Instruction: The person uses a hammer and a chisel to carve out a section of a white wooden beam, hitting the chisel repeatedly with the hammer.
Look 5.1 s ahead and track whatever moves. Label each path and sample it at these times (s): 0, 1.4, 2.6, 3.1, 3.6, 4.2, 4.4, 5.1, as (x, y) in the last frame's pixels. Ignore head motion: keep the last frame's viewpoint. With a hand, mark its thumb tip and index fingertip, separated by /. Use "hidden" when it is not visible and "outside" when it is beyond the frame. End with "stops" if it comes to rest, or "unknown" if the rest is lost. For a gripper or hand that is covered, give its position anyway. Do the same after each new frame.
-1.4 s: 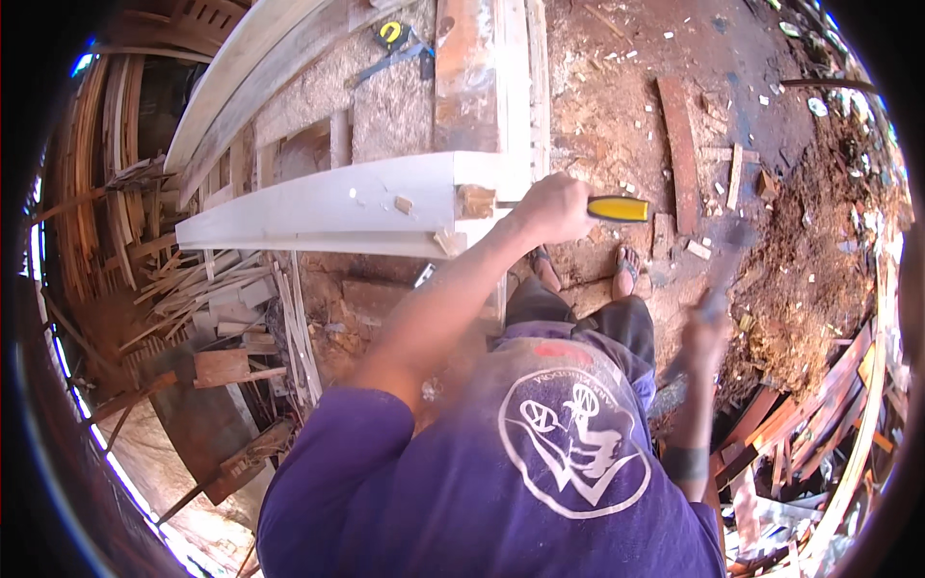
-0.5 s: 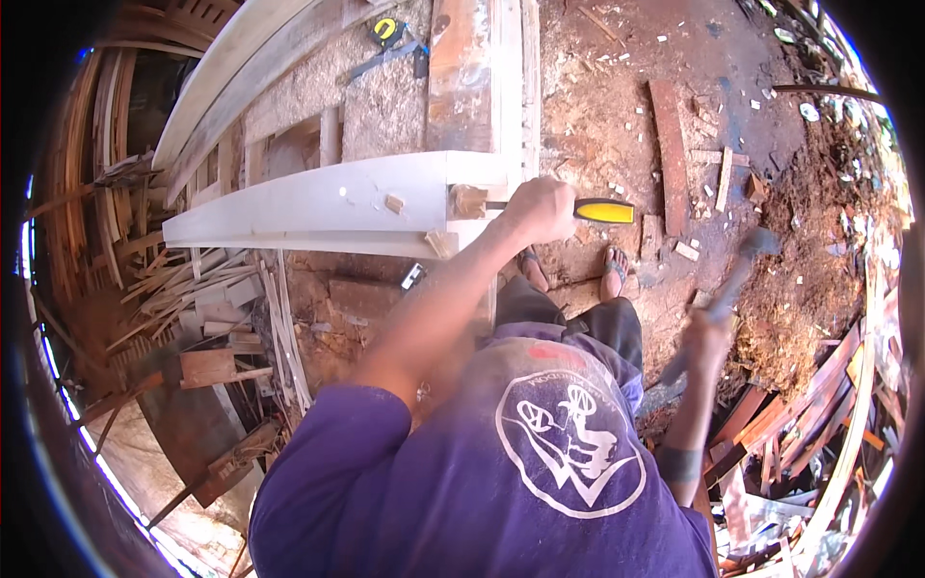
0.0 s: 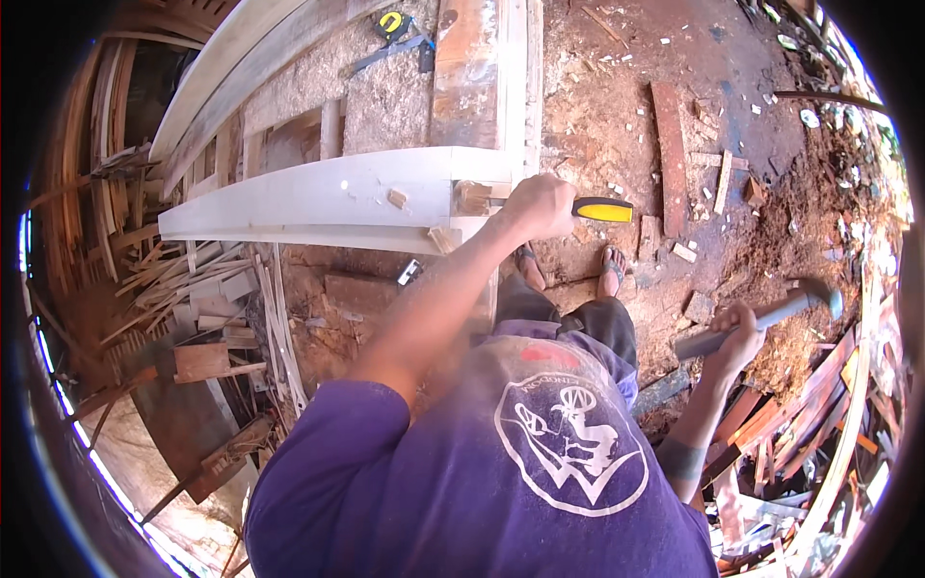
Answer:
chisel with yellow and black handle: (578, 207) (588, 229) (591, 214) (593, 212) (589, 211) (560, 203) (567, 206) (327, 235)
claw hammer: (767, 316) (697, 285) (792, 314) (767, 320) (672, 290) (686, 282) (682, 285) (720, 266)
left hand: (569, 220)/(563, 209) (593, 241)/(592, 227) (584, 225)/(580, 215) (576, 220)/(573, 215) (572, 219)/(568, 213) (554, 220)/(549, 205) (558, 224)/(558, 206) (354, 200)/(359, 226)
right hand: (725, 305)/(719, 313) (673, 297)/(680, 301) (752, 300)/(749, 305) (725, 301)/(723, 306) (663, 305)/(663, 306) (656, 299)/(659, 301) (646, 300)/(645, 305) (696, 282)/(702, 286)

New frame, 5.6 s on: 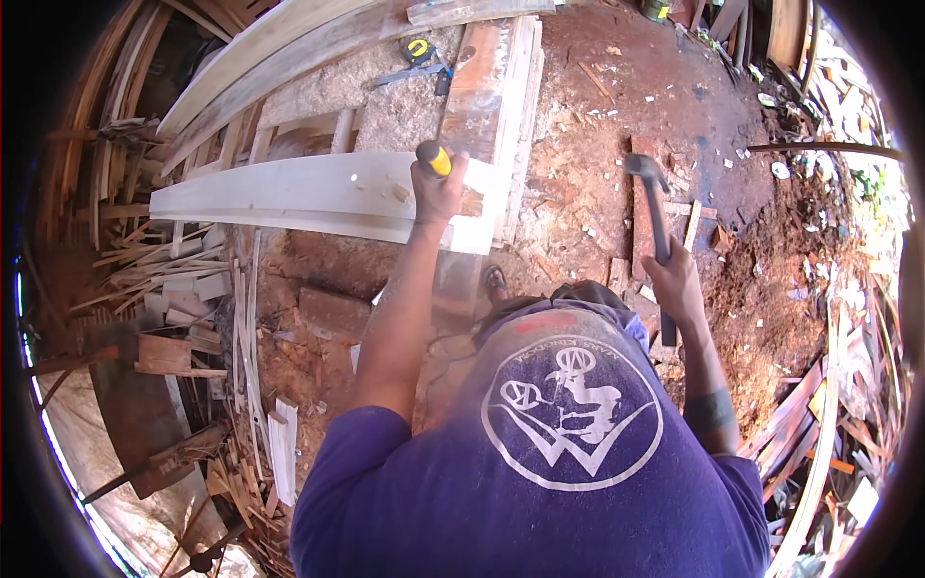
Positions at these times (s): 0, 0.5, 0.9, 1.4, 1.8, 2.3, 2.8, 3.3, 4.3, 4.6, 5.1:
chisel with yellow and black handle: (439, 165) (435, 156) (432, 159) (419, 192) (431, 179) (433, 182) (433, 218) (438, 167) (441, 187) (416, 195) (432, 189)
claw hammer: (661, 238) (488, 148) (494, 153) (633, 154) (539, 57) (459, 31) (631, 169) (632, 164) (551, 146) (594, 144) (468, 94)
left hand: (463, 155)/(457, 171) (454, 147)/(448, 163) (458, 151)/(449, 170) (444, 182)/(443, 197) (458, 168)/(452, 186) (459, 176)/(451, 192) (463, 200)/(459, 211) (465, 160)/(456, 178) (463, 186)/(455, 201) (443, 188)/(438, 204) (461, 182)/(455, 194)
right hand: (650, 256)/(655, 256) (539, 166)/(538, 149) (554, 180)/(547, 160) (629, 189)/(635, 182) (590, 125)/(596, 110) (529, 133)/(537, 110) (629, 203)/(633, 192) (629, 194)/(638, 190) (580, 188)/(583, 178) (607, 181)/(614, 174) (529, 143)/(526, 115)

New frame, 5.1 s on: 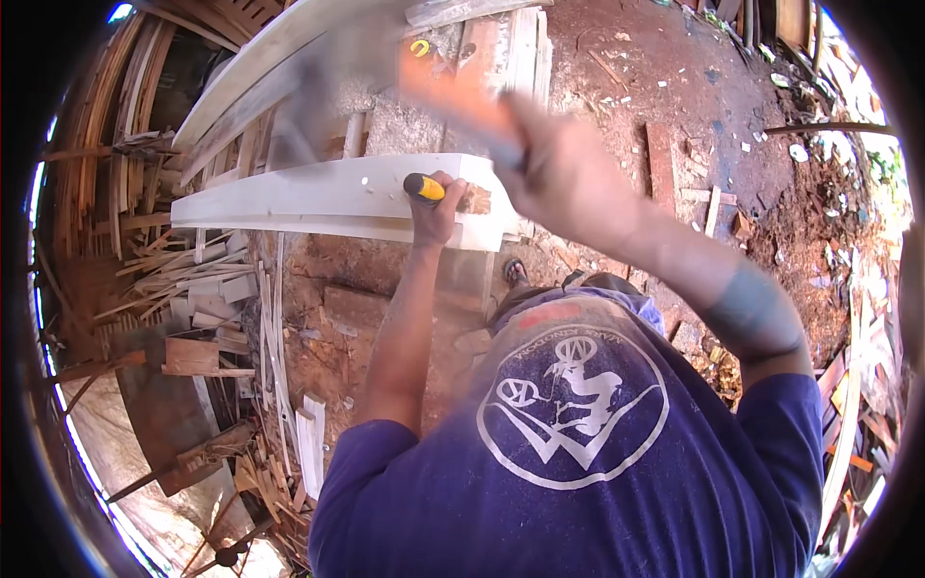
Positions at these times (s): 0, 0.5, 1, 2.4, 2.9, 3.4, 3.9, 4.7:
chisel with yellow and black handle: (437, 191) (439, 191) (443, 162) (447, 202) (454, 187) (430, 187) (357, 212) (345, 207)
claw hammer: (448, 101) (501, 174) (595, 148) (566, 150) (625, 151) (640, 167) (645, 194) (665, 213)
left hand: (464, 182)/(460, 194) (467, 187)/(458, 201) (470, 162)/(461, 183) (473, 190)/(466, 203) (476, 179)/(474, 196) (447, 160)/(443, 184) (367, 180)/(375, 196) (353, 179)/(359, 199)
right hand: (513, 144)/(509, 115) (554, 186)/(553, 172) (603, 180)/(607, 171) (589, 199)/(590, 191) (615, 182)/(625, 185) (624, 196)/(634, 201) (635, 217)/(642, 220) (649, 232)/(653, 233)

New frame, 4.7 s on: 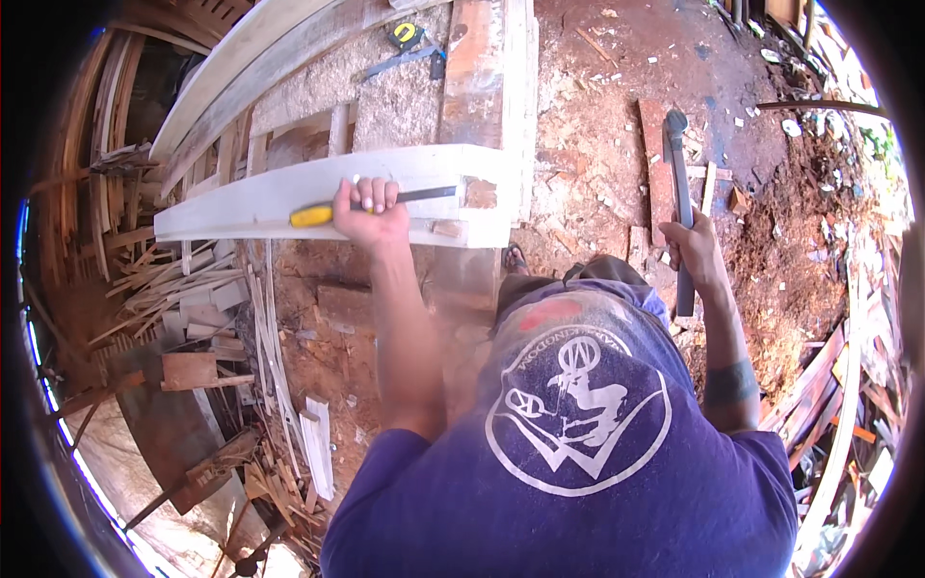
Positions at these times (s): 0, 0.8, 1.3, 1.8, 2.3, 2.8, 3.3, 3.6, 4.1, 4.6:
chisel with yellow and black handle: (340, 211) (583, 202) (584, 217) (585, 214) (587, 207) (581, 194) (583, 194) (579, 193) (575, 191) (571, 193)
claw hammer: (682, 202) (685, 279) (674, 286) (676, 279) (721, 279) (741, 273) (754, 286) (710, 268) (728, 270) (623, 258)
left hand: (346, 179)/(355, 201) (589, 216)/(585, 189) (575, 222)/(583, 207) (576, 220)/(588, 198) (575, 214)/(588, 193) (575, 197)/(581, 186) (574, 198)/(579, 187) (571, 196)/(577, 186) (567, 197)/(572, 188) (562, 193)/(567, 187)
right hand: (668, 223)/(670, 223) (666, 290)/(672, 295) (655, 297)/(660, 302) (658, 290)/(663, 295) (700, 280)/(704, 282) (707, 272)/(705, 281) (715, 273)/(712, 270) (685, 271)/(684, 275) (687, 266)/(686, 271) (620, 275)/(618, 274)

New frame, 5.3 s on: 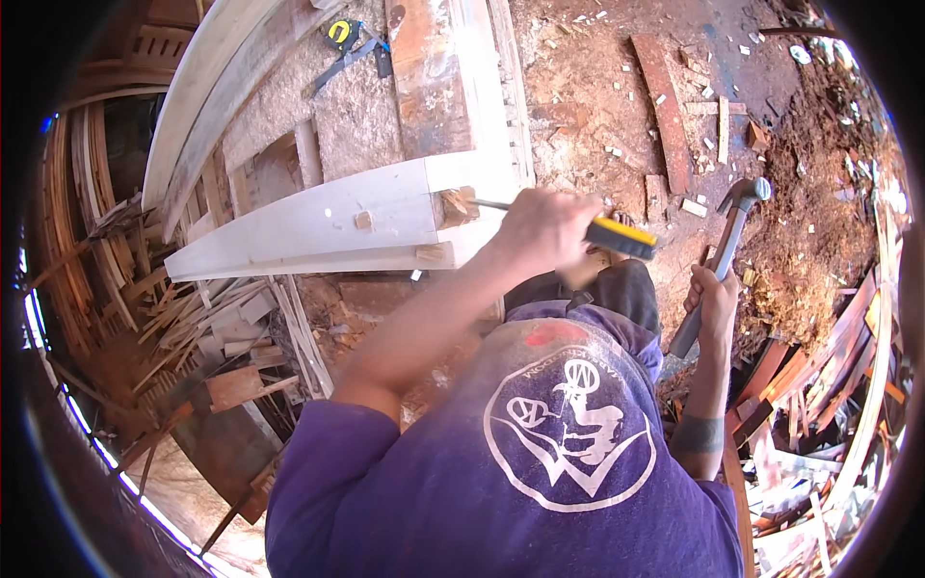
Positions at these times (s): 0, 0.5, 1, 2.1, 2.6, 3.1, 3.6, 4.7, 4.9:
chisel with yellow and black handle: (591, 230) (584, 209) (583, 211) (568, 197) (556, 193) (553, 273) (576, 215) (575, 179) (578, 177)
claw hammer: (720, 262) (717, 266) (718, 265) (721, 294) (680, 282) (751, 267) (736, 256) (665, 239) (737, 257)
left hand: (579, 238)/(582, 220) (571, 216)/(578, 197) (570, 216)/(578, 197) (557, 206)/(560, 193) (549, 199)/(551, 184) (536, 273)/(537, 265) (556, 227)/(572, 207) (563, 194)/(564, 177) (562, 192)/(564, 176)
right hand: (698, 265)/(703, 272) (693, 271)/(698, 275) (693, 272)/(698, 276) (684, 288)/(685, 295) (645, 280)/(644, 279) (720, 273)/(726, 277) (704, 268)/(712, 271) (652, 263)/(659, 260) (693, 254)/(698, 261)

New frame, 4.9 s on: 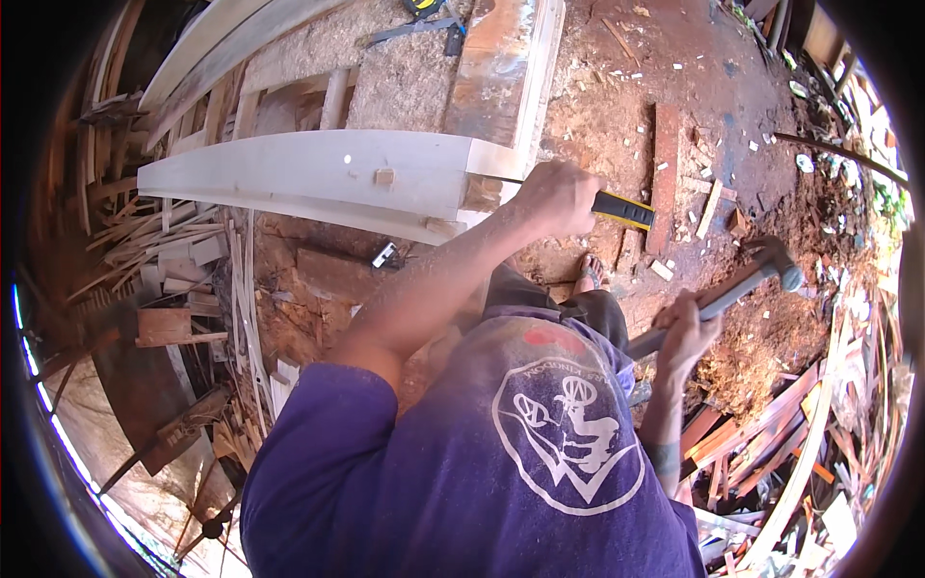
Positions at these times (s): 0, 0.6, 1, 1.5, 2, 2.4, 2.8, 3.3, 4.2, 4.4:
chisel with yellow and black handle: (597, 202) (579, 203) (570, 210) (399, 147) (423, 229) (429, 201) (433, 179) (478, 196) (562, 233) (514, 220)
claw hammer: (715, 302) (644, 282) (632, 279) (710, 284) (625, 236) (495, 246) (461, 179) (517, 215) (728, 220) (724, 220)
left hand: (579, 210)/(584, 198) (568, 212)/(573, 198) (564, 217)/(568, 204) (424, 118)/(424, 145) (463, 194)/(459, 197) (463, 179)/(456, 166) (465, 168)/(458, 152) (478, 165)/(469, 160) (574, 222)/(565, 223) (539, 206)/(526, 217)
right hand: (677, 292)/(681, 299) (630, 301)/(632, 303) (615, 302)/(617, 303) (684, 291)/(687, 296) (646, 270)/(653, 263) (578, 256)/(592, 231) (563, 239)/(563, 188) (575, 233)/(575, 211) (711, 255)/(711, 253) (710, 251)/(711, 254)

